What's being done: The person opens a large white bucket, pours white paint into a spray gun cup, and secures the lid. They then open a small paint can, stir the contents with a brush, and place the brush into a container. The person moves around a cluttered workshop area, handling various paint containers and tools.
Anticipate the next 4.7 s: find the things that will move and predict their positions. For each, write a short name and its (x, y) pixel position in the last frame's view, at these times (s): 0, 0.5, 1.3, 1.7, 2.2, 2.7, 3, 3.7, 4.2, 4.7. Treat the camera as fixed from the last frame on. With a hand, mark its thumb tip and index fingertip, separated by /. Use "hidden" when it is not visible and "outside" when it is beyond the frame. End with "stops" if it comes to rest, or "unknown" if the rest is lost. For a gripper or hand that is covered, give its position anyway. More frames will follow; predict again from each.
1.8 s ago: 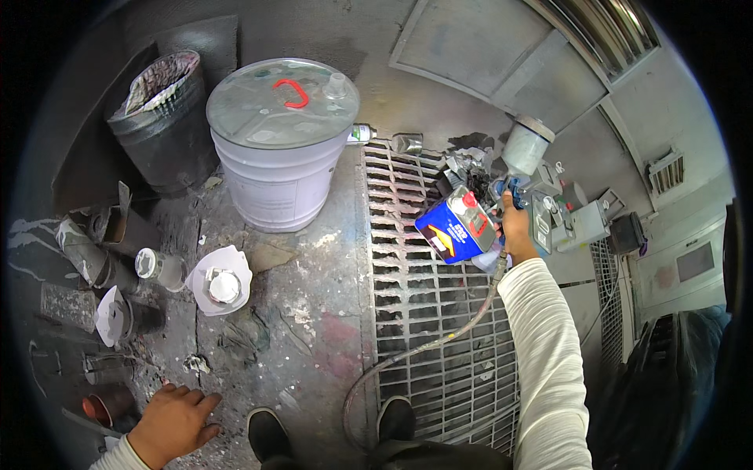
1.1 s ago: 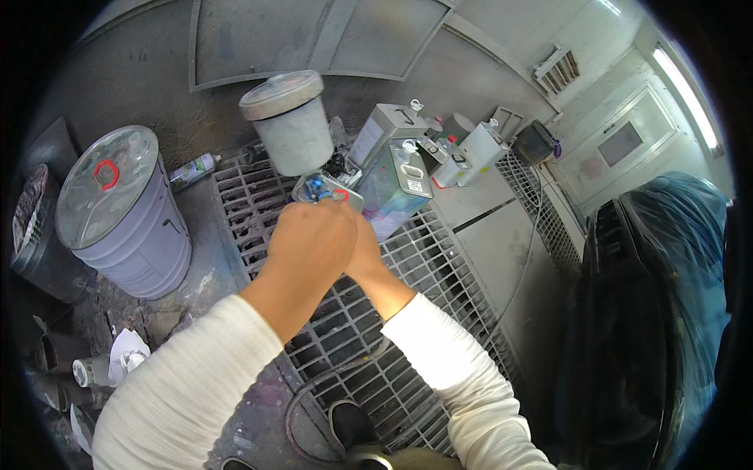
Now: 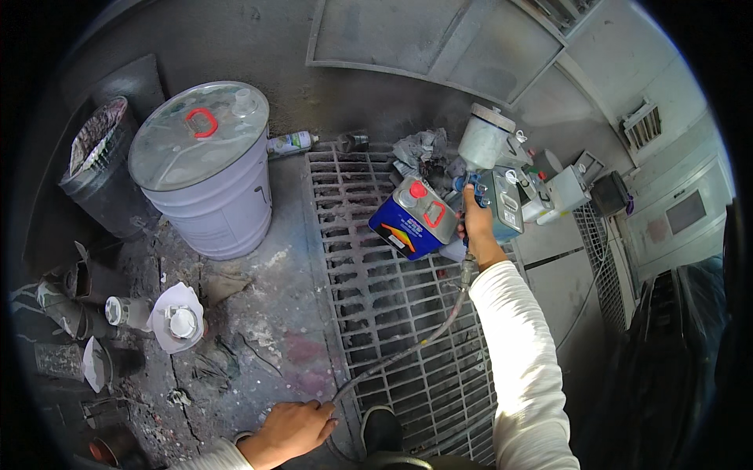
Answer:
blue spray gun with white cup: (474, 172) (473, 170) (334, 341) (362, 311) (390, 364) (323, 439) (329, 437) (289, 449) (295, 454) (295, 388)
round spray gun cup lid: (493, 116) (490, 115) (277, 320) (321, 266) (347, 330) (278, 452) (284, 452) outside outside (231, 352)
small paint-stained white rag: (179, 397) (179, 397) (179, 397) (179, 397) (188, 394) (205, 446) outside (167, 419) stops
air hose: (394, 357) (391, 359) (339, 418) (347, 421) (328, 424) hidden hidden hidden hidden (272, 443)
left hand: (333, 425)/(324, 413) (335, 430)/(327, 415) (127, 387)/(119, 368) (145, 432)/(145, 427) (186, 402)/(182, 397) outside/(170, 457) outside outside outside/(151, 449) (49, 388)/(79, 337)
right hand: (466, 183)/(461, 206) (467, 184)/(461, 207) (367, 362)/(366, 340) (383, 330)/(399, 334) (385, 382)/(388, 350) (329, 458)/(307, 429) (333, 456)/(312, 426) (301, 467)/(281, 439) outside/(279, 435) (300, 415)/(294, 379)

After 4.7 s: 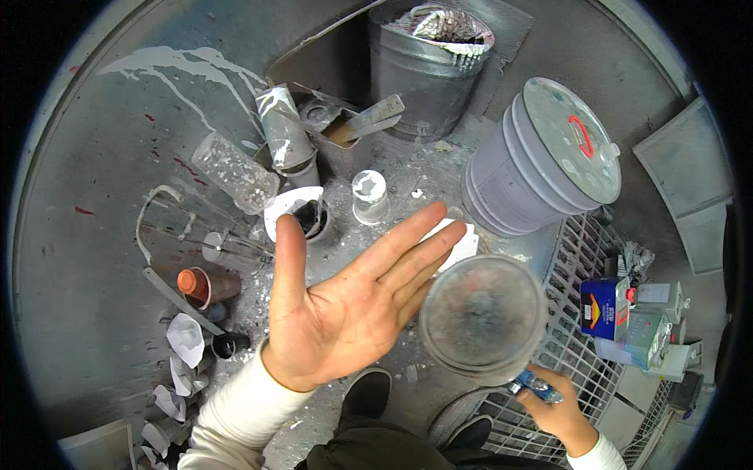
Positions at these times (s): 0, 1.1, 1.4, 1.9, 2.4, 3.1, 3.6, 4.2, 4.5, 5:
blue spray gun with white cup: (521, 377) (543, 379) (534, 382) (528, 381) (524, 379) (535, 380) (529, 402) (559, 396) (551, 389) (547, 393)
round spray gun cup lid: (482, 315) (553, 290) (541, 302) (515, 306) (511, 304) (541, 301) (523, 359) (586, 322) (568, 309) (543, 304)
small paint-stained white rag: (354, 324) (354, 324) (354, 324) (380, 319) (507, 356) (484, 326) (478, 322) (517, 321) (521, 343) (517, 342)
air hose: (453, 405) (469, 398) (458, 402) (467, 402) (469, 398) (470, 397) (445, 413) hidden hidden hidden
left hand: (281, 215)/(436, 212) (393, 437)/(426, 395) (360, 357)/(355, 341) (363, 306)/(362, 301) (492, 336)/(512, 324) (470, 335)/(478, 320) (449, 360)/(481, 311) (517, 382)/(517, 312) (510, 380)/(518, 344) (511, 376)/(528, 363)
right hand: (513, 399)/(519, 369) (545, 393)/(538, 385) (535, 397)/(532, 382) (526, 399)/(525, 379) (522, 398)/(521, 378) (525, 398)/(526, 381) (513, 411)/(517, 395) (531, 396)/(530, 389) (525, 395)/(524, 397) (518, 393)/(528, 369)

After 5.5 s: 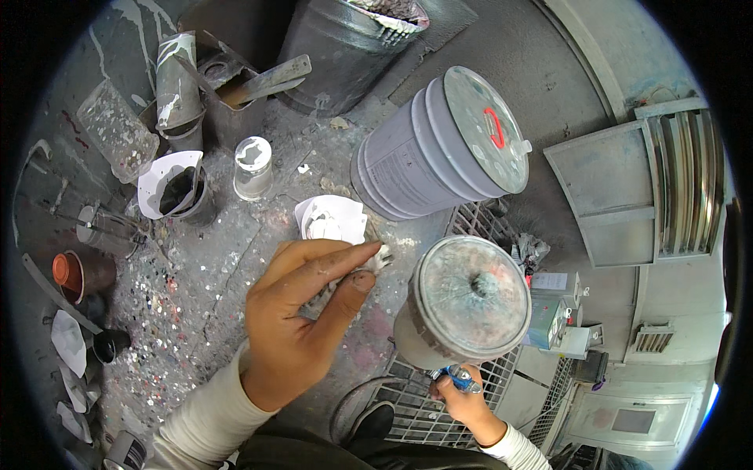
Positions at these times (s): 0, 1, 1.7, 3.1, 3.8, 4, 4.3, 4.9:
blue spray gun with white cup: (445, 362) (446, 354) (454, 333) (469, 307) (539, 69) (516, 53) (503, 30) (537, 72)
round spray gun cup lid: (473, 294) (505, 283) (456, 247) (286, 233) (249, 306) (243, 314) (254, 311) (215, 290)
small paint-stained white rag: (374, 260) (413, 240) (414, 234) (229, 166) stops
air hose: (365, 384) (359, 384) hidden (373, 381) (503, 363) (502, 355) (514, 351) (476, 346)
left hand: (370, 287)/(371, 244) (404, 253)/(379, 203) (436, 303)/(387, 228) (243, 218)/(314, 157) (209, 276)/(257, 285) (205, 289)/(247, 294) (216, 288)/(252, 292) (206, 293)/(193, 272)
right hand: (434, 377)/(431, 378) (445, 372)/(433, 375) (436, 351)/(449, 330) (462, 338)/(461, 330) (543, 89)/(561, 121) (524, 76)/(544, 86) (529, 55)/(535, 39) (543, 97)/(558, 128)

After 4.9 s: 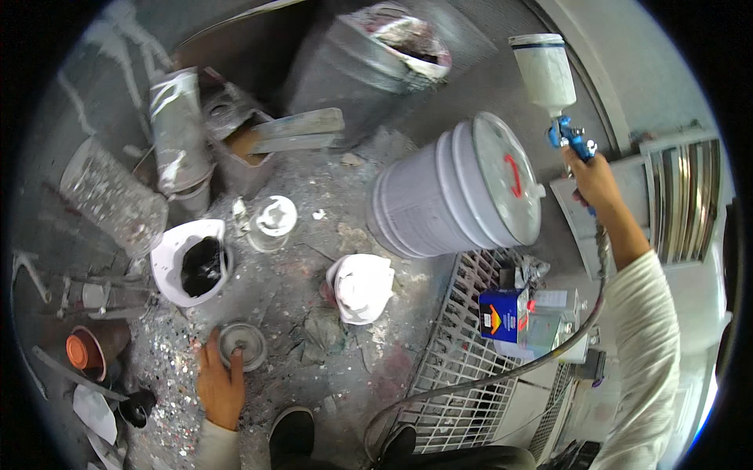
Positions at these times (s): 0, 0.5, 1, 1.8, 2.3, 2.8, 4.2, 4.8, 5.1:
blue spray gun with white cup: (557, 117) (535, 291) (506, 307) (465, 393) (427, 420) (455, 409) (445, 387) stops
large white bucket with red handle: (456, 188) (456, 188) (446, 179) (486, 278) (463, 306) (479, 301) (459, 186) stops
clear plastic cup with white-stained base: (272, 222) (272, 222) (272, 222) (272, 222) (272, 222) (272, 222) (272, 222) (278, 221) (332, 229)
air hose: (494, 380) (423, 400) (404, 394) (372, 417) (369, 420) (379, 422) (365, 420) stops
left hand: (234, 353)/(216, 331) (391, 285)/(392, 253) (485, 119)/(446, 103) (521, 259)/(528, 239) (479, 386)/(500, 385) (500, 339)/(517, 319) (451, 160)/(424, 135) (282, 226)/(238, 204) (323, 240)/(295, 210)
right hand: (561, 145)/(571, 173) (528, 300)/(512, 314) (496, 319)/(484, 324) (460, 410)/(460, 405) (426, 439)/(430, 433) (447, 425)/(462, 413) (440, 398)/(445, 390) (438, 411)/(444, 400) (441, 411)/(446, 401)

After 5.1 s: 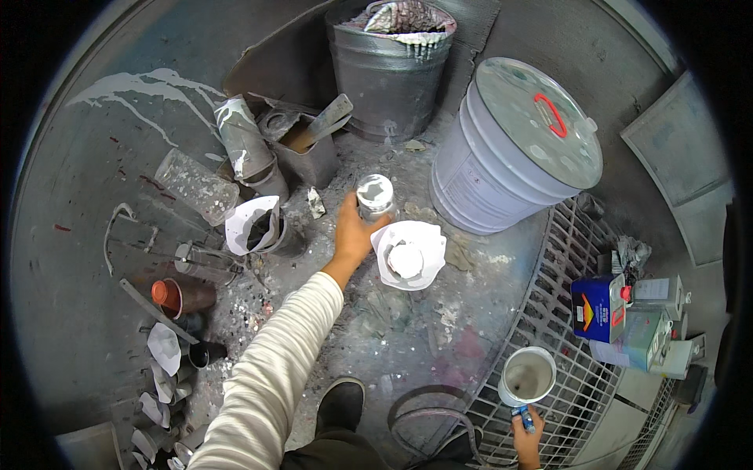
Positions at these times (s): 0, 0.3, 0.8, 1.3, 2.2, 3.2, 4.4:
blue spray gun with white cup: (522, 397) (522, 396) (517, 401) (509, 393) (519, 380) (517, 376) (464, 408)
small paint-stained white rag: (315, 203) (315, 203) (334, 227) (373, 269) (467, 370) (475, 372) (441, 391)
air hose: (426, 412) (422, 413) (425, 413) (421, 410) hidden (413, 442) (416, 442)
left hand: (388, 219)/(363, 194) (341, 223)/(329, 200) (333, 228)/(327, 221) (398, 347)/(395, 338) (425, 404)/(458, 380) (435, 393)/(469, 375) (411, 378)/(441, 370)
right hand: (513, 417)/(522, 407) (512, 416)/(522, 405) (509, 419)/(520, 405) (504, 411)/(515, 395) (536, 404)/(545, 374) (515, 399)/(538, 370) (482, 426)/(479, 403)

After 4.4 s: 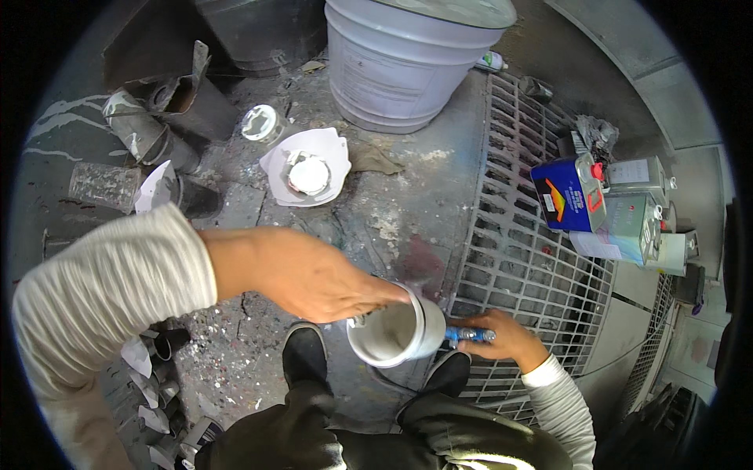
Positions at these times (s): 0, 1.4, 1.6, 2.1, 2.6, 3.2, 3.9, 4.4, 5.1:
blue spray gun with white cup: (433, 331) (427, 330) (431, 347) (441, 316) (434, 311) (427, 309) (423, 311) (417, 309) (422, 296)
small paint-stained white rag: (365, 316) (350, 339) hidden hidden hidden hidden hidden hidden hidden
air hose: (388, 382) hidden hidden hidden (383, 378) (390, 379) (387, 376) (398, 383) (381, 349)
left hand: (339, 307)/(375, 291) (330, 346)/(338, 332) (340, 338)/(353, 325) (391, 388)/(390, 352) (353, 347)/(384, 312) (405, 360)/(412, 322) (354, 338)/(374, 318) (387, 371)/(402, 328) (359, 343)/(387, 299)
right hand: (459, 350)/(450, 322) (451, 352)/(445, 314) (455, 361)/(442, 329) (459, 341)/(458, 303) (456, 337)/(455, 297) (451, 333)/(451, 292) (448, 336)/(447, 296) (449, 335)/(446, 300) (456, 325)/(450, 286)

